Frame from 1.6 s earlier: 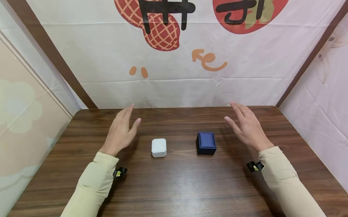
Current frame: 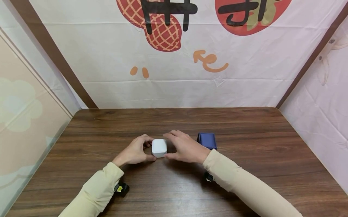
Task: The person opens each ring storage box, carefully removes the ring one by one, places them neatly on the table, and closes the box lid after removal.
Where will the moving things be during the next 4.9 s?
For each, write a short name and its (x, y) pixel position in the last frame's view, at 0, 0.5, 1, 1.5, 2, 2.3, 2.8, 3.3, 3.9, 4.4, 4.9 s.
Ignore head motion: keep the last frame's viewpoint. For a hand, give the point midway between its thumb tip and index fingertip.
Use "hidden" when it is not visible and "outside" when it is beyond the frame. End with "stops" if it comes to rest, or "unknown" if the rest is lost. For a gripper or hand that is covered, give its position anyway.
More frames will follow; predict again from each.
right hand: (157, 146) (155, 147) (155, 146) (156, 143) (156, 140) (156, 137) (156, 135) (161, 141) (155, 150) stops

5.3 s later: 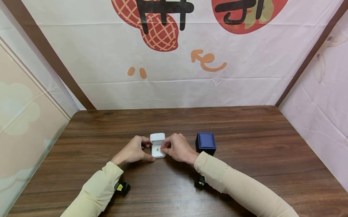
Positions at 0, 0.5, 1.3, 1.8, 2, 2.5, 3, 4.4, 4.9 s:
thin gold ring: (159, 149) (159, 150) (160, 157) (160, 169) stops
right hand: (155, 151) (154, 151) (156, 158) (155, 170) (155, 170) (156, 171) (156, 170) (155, 137) (154, 139)

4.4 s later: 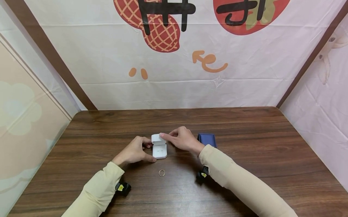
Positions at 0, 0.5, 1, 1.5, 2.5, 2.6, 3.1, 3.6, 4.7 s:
left hand: (149, 153) (150, 154) (150, 154) (150, 153) (149, 151) (149, 150) (157, 140) (182, 139) (194, 142)
right hand: (156, 137) (155, 139) (155, 142) (155, 148) (167, 140) (172, 139) (200, 134) (208, 141) (205, 147)

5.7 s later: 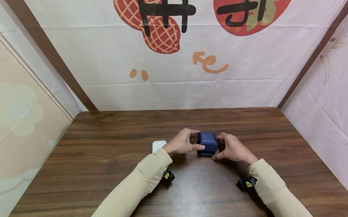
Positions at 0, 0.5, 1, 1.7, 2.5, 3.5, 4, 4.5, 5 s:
gold ring: hidden (206, 148) (206, 148) (206, 148) (206, 148) (206, 148) (207, 148) (208, 169) (208, 172)
left hand: (195, 139) (195, 136) (195, 133) (193, 130) (194, 145) (199, 146) (200, 147) (201, 168) (201, 171)

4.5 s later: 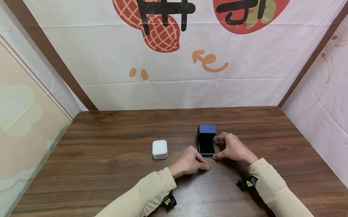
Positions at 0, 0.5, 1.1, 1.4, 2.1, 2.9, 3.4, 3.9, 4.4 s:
left hand: (201, 167) (201, 170) (195, 157) (191, 139) (193, 132) (195, 134) (194, 138) (194, 143) (194, 145)

